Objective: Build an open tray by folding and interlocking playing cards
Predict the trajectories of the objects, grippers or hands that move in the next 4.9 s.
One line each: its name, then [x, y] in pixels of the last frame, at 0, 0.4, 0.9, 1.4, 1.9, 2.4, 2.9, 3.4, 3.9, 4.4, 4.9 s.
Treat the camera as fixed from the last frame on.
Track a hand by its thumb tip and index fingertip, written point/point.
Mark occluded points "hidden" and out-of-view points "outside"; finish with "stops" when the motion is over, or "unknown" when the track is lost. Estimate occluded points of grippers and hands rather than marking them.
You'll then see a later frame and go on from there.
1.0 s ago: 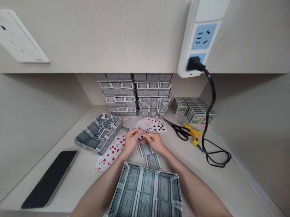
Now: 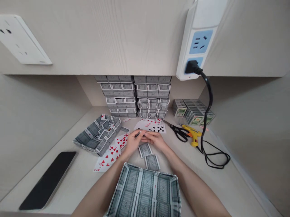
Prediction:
black spade playing card: [140, 134] [140, 136] [143, 138] [141, 136] [142, 141] [142, 141] [141, 140] [142, 140] [142, 139] [143, 136] [144, 138]
left hand: [144, 133]/[146, 132] [145, 135]/[147, 133] [144, 132]/[146, 134] [140, 129]/[142, 129] [143, 133]/[142, 136] [143, 133]/[141, 136] [142, 131]/[141, 136] [142, 131]/[141, 135] [140, 129]/[141, 133] [143, 134]/[141, 133] [144, 135]/[144, 133]
right hand: [147, 135]/[142, 134] [146, 135]/[146, 136] [144, 134]/[146, 137] [146, 133]/[143, 132] [144, 135]/[143, 136] [144, 135]/[143, 136] [145, 134]/[144, 136] [144, 135]/[144, 136] [145, 134]/[145, 136] [147, 132]/[147, 131] [148, 132]/[148, 133]

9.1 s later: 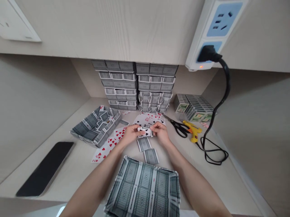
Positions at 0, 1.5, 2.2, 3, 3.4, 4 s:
left hand: [146, 133]/[142, 132] [145, 131]/[141, 132] [145, 133]/[141, 134] [146, 133]/[141, 134] [145, 128]/[143, 132] [144, 126]/[141, 132]
right hand: [150, 127]/[153, 129] [148, 127]/[150, 130] [148, 127]/[151, 134] [148, 127]/[152, 136] [149, 126]/[152, 135] [149, 125]/[149, 135]

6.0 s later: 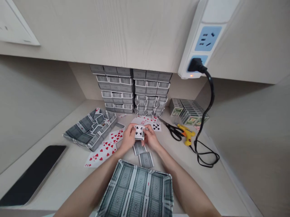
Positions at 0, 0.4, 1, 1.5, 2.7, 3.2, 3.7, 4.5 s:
black spade playing card: [139, 132] [139, 134] [141, 136] [140, 137] [142, 139] [142, 138] [142, 139] [141, 141]
left hand: [135, 130]/[137, 129] [136, 130]/[138, 130] [137, 132]/[140, 132] [138, 131]/[138, 134] [143, 134]/[144, 135] [142, 133]/[144, 131] [141, 135]/[143, 135] [141, 132]/[142, 136]
right hand: [143, 130]/[144, 130] [143, 131]/[143, 130] [145, 129]/[138, 136] [143, 131]/[138, 136] [143, 133]/[143, 139] [146, 131]/[143, 139] [145, 132]/[143, 142] [142, 133]/[144, 141]

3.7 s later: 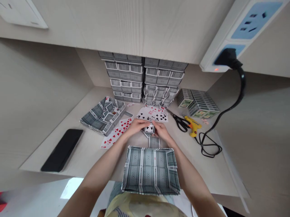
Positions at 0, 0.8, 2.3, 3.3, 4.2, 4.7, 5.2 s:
left hand: [150, 125]/[151, 124] [149, 122]/[150, 125] [151, 123]/[149, 129] [147, 122]/[148, 117] [146, 120]/[148, 119] [148, 123]/[151, 121] [146, 121]/[147, 119]
right hand: [153, 122]/[150, 130] [150, 123]/[151, 130] [150, 125]/[149, 128] [151, 123]/[150, 122] [154, 123]/[152, 124] [153, 125]/[151, 122] [154, 122]/[151, 119]

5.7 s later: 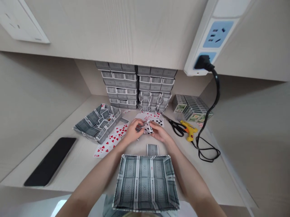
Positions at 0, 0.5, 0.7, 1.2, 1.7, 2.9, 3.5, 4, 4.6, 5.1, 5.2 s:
black spade playing card: [147, 128] [144, 123] [144, 125] [144, 123] [144, 124] [146, 127] [147, 129] [148, 131] [147, 126] stops
folded red-suit playing card: hidden [154, 119] [156, 119] [155, 120] [151, 123] [149, 127] [149, 129] [150, 131] [151, 126] stops
left hand: [143, 128]/[144, 126] [143, 124]/[142, 123] [146, 125]/[143, 124] [143, 124]/[143, 122] [146, 127]/[142, 131] [148, 134]/[146, 135] [149, 137]/[147, 136] [150, 137]/[148, 138] [148, 130]/[145, 134] [146, 132]/[144, 120] [146, 133]/[145, 120]
right hand: [150, 124]/[148, 123] [158, 117]/[156, 116] [159, 117]/[158, 116] [159, 119]/[158, 117] [154, 121]/[151, 119] [149, 127]/[148, 122] [150, 130]/[148, 126] [150, 130]/[148, 128] [146, 135]/[149, 122] [152, 125]/[150, 122] [151, 126]/[150, 124]

